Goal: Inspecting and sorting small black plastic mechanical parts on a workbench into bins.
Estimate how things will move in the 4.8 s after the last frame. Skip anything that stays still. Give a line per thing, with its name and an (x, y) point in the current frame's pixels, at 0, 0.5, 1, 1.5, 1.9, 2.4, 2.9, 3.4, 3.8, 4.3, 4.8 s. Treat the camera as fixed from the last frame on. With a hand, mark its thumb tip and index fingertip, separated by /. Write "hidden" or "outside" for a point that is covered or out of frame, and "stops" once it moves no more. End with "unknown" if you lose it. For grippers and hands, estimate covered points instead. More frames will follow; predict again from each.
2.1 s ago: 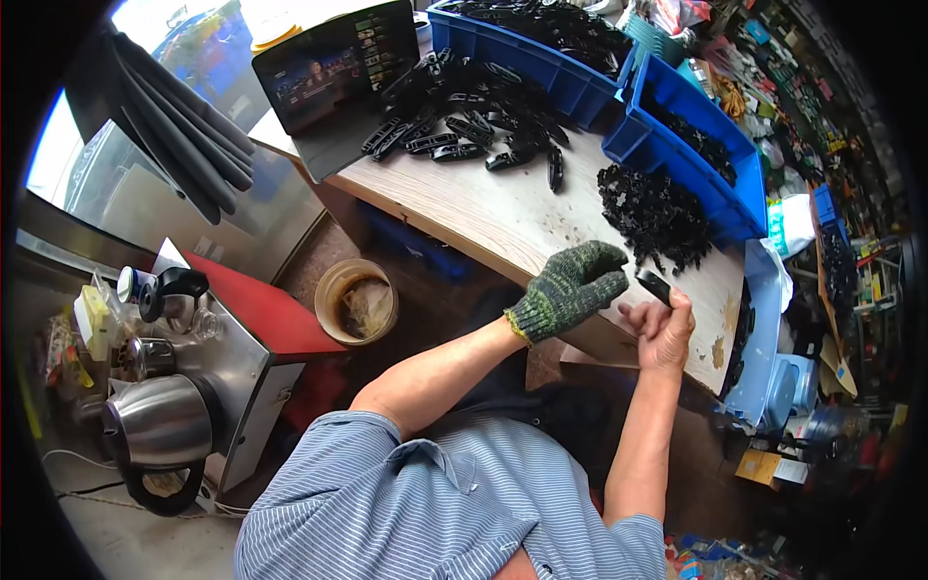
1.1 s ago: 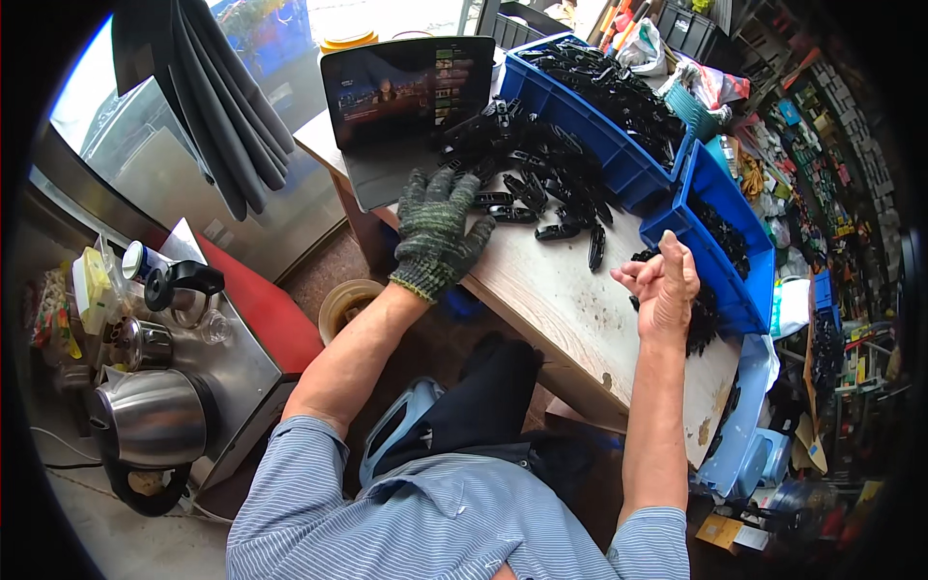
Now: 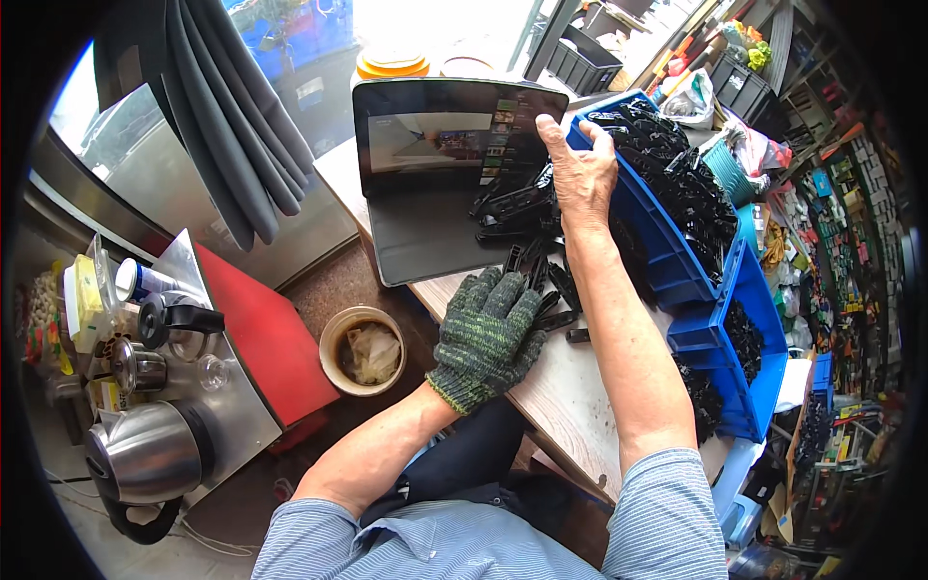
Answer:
right hand: (538, 122)/(582, 126) (523, 106)/(557, 117) (533, 106)/(547, 128) (525, 104)/(542, 121) (530, 103)/(541, 122) (543, 106)/(547, 131) (570, 115)/(568, 121) (607, 147)/(595, 150) (638, 203)/(626, 200) (669, 305)/(658, 295) (671, 383)/(664, 373)

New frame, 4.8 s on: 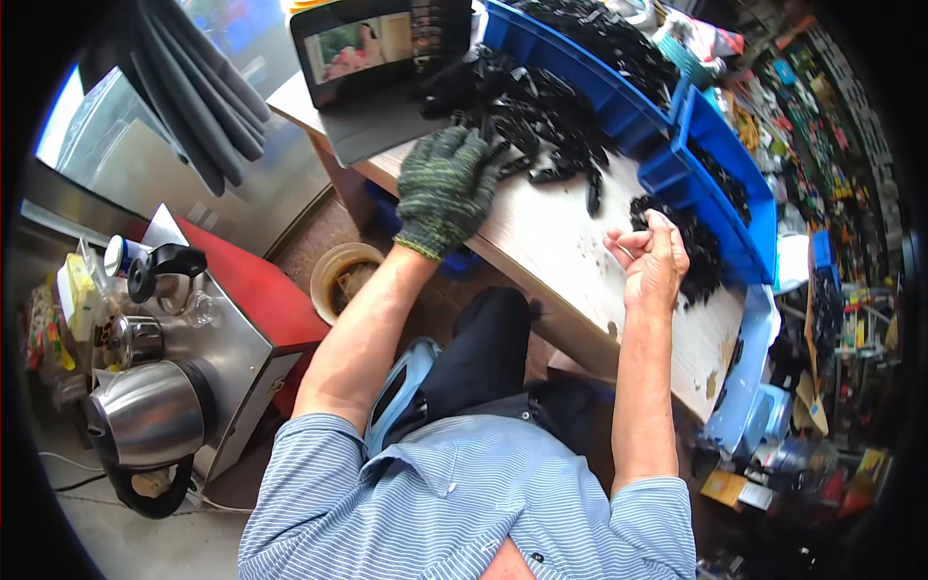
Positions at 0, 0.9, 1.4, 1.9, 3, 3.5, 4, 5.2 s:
black oblong plastic housing: (513, 167) (551, 204) (569, 218) (569, 218) (567, 213) (579, 285) (599, 263) (627, 302)
small black plastic clip: hidden hidden (663, 295) (655, 300) (637, 296) (638, 295) (645, 291) hidden
left hand: (489, 172)/(484, 144) (535, 216)/(542, 198) (566, 250)/(578, 229) (641, 305)/(659, 285) (564, 217)/(560, 203) (575, 272)/(584, 245) (586, 275)/(590, 257) (636, 293)/(624, 295)
right hand: (653, 217)/(645, 214) (684, 302)/(680, 305) (666, 296)/(667, 299) (656, 301)/(651, 304) (651, 296)/(646, 298) (653, 294)/(648, 299) (655, 295)/(648, 294) (647, 295)/(642, 292)

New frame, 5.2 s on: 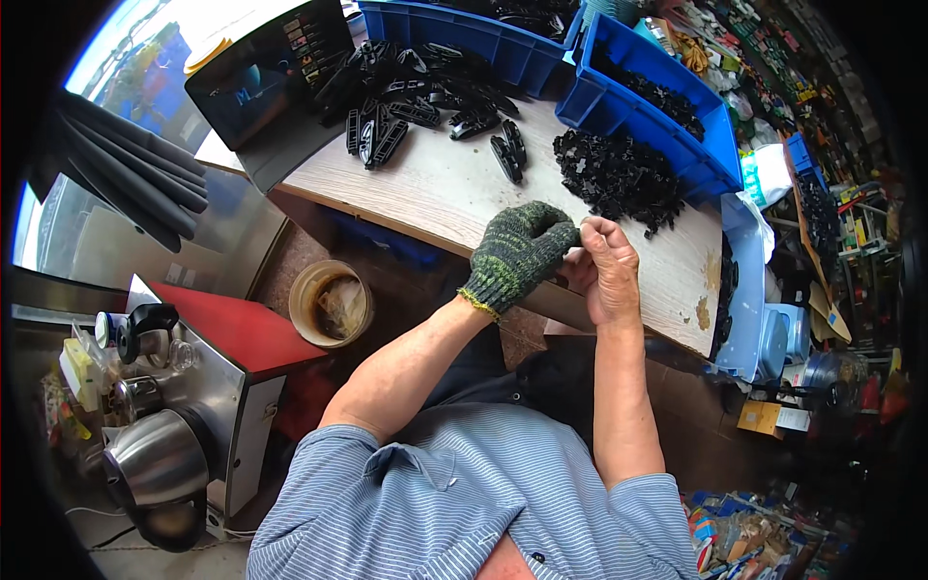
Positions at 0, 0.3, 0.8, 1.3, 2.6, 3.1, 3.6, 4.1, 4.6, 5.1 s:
black oblong plastic housing: (568, 239) (559, 241) (667, 234) hidden hidden hidden hidden hidden hidden hidden
black oblong plastic housing: (506, 159) (506, 159) (502, 147) (524, 191) (515, 185) (515, 185) (550, 203) (584, 242) stops
left hand: (572, 227)/(565, 233) (562, 230)/(559, 230) (503, 175)/(524, 154) (515, 201)/(522, 184) (612, 243)/(610, 232) (580, 221)/(578, 210) (540, 213)/(539, 195) (579, 249)/(580, 234) (580, 238)/(576, 238) (571, 225)/(571, 232)
right hand: (588, 226)/(584, 225) (574, 227)/(573, 253) (692, 241)/(671, 259) (647, 227)/(647, 234) (612, 243)/(608, 248) (608, 250)/(607, 244) (623, 244)/(618, 239) (599, 243)/(598, 238) (591, 235)/(592, 233) (595, 227)/(592, 256)

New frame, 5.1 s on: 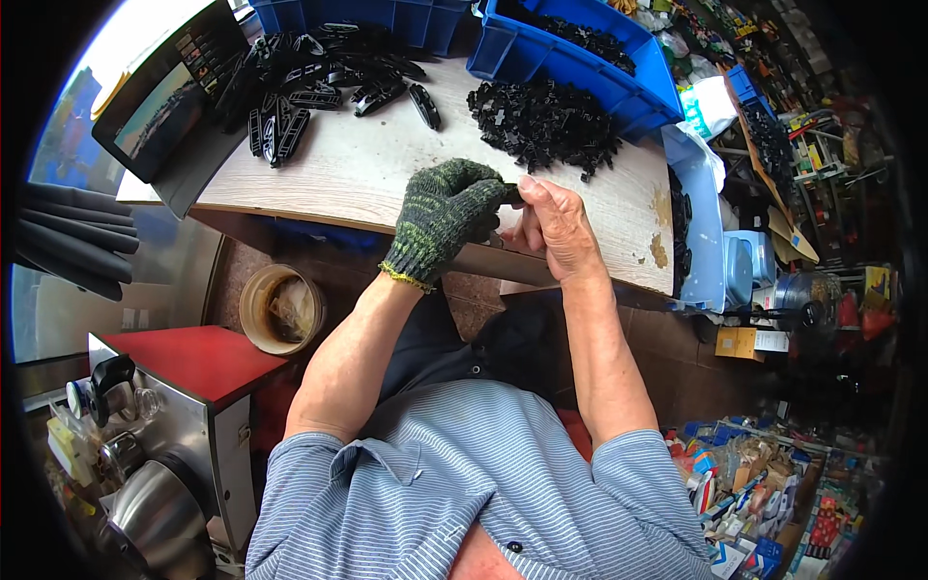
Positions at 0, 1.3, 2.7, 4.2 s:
black oblong plastic housing: (513, 194) (626, 174) hidden hidden
small black plastic clip: hidden hidden (571, 182) (534, 188)
left hand: (497, 183)/(499, 189) (506, 194)/(509, 186) (550, 186)/(541, 181) (428, 121)/(445, 95)
right hand: (524, 180)/(527, 212) (643, 185)/(623, 205) (572, 189)/(576, 198) (548, 190)/(548, 191)

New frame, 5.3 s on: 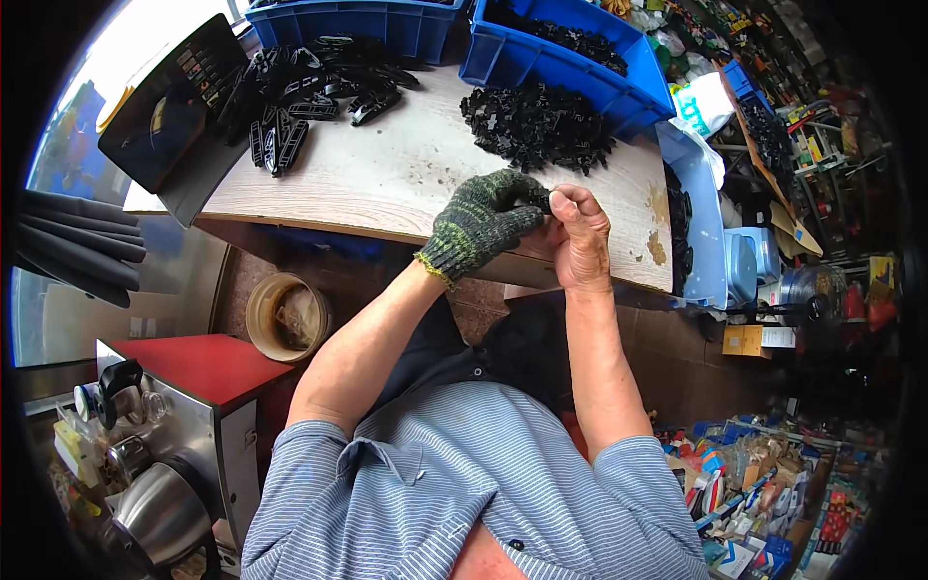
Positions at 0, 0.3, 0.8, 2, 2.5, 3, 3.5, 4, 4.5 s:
black oblong plastic housing: (376, 107) (376, 107) (376, 107) (376, 107) (376, 107) (376, 107) (376, 107) (376, 107) (407, 121)
left hand: (536, 210)/(533, 194) (539, 203)/(535, 197) (532, 189)/(527, 195) (523, 197)/(525, 182) (532, 200)/(530, 182) (551, 186)/(552, 175) (534, 179)/(541, 171) (428, 127)/(412, 108) (400, 133)/(396, 125)
right hand: (555, 196)/(555, 189) (550, 194)/(551, 188) (549, 187)/(546, 198) (569, 157)/(573, 163) (587, 166)/(587, 174) (566, 179)/(561, 188) (548, 188)/(549, 183) (560, 191)/(559, 193) (562, 191)/(561, 191)

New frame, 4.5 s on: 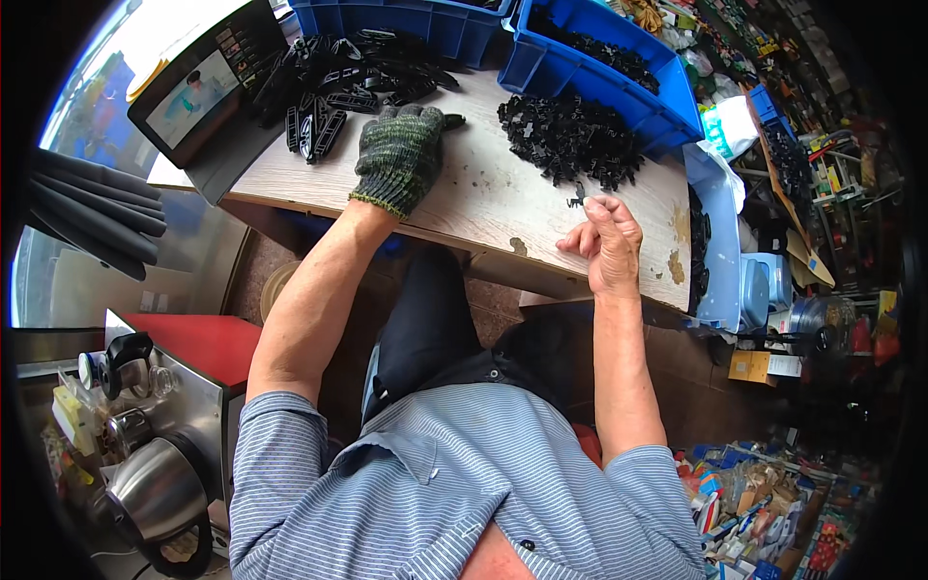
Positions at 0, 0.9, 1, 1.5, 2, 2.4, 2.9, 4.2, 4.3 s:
black oblong plastic housing: (445, 122) (558, 206) (556, 205) (555, 204) (554, 202) (554, 207) (558, 203) hidden hidden
left hand: (437, 133)/(434, 124) (559, 220)/(555, 204) (561, 217)/(556, 203) (553, 195)/(548, 199) (552, 194)/(547, 196) (553, 199)/(548, 202) (554, 196)/(547, 202) (542, 199)/(543, 190) (544, 201)/(544, 191)
right hand: (592, 204)/(590, 204) (577, 202)/(577, 198) (573, 203)/(573, 199) (569, 197)/(567, 196) (566, 191)/(557, 208) (568, 192)/(567, 217) (571, 194)/(569, 219) (592, 191)/(595, 198) (583, 189)/(587, 197)

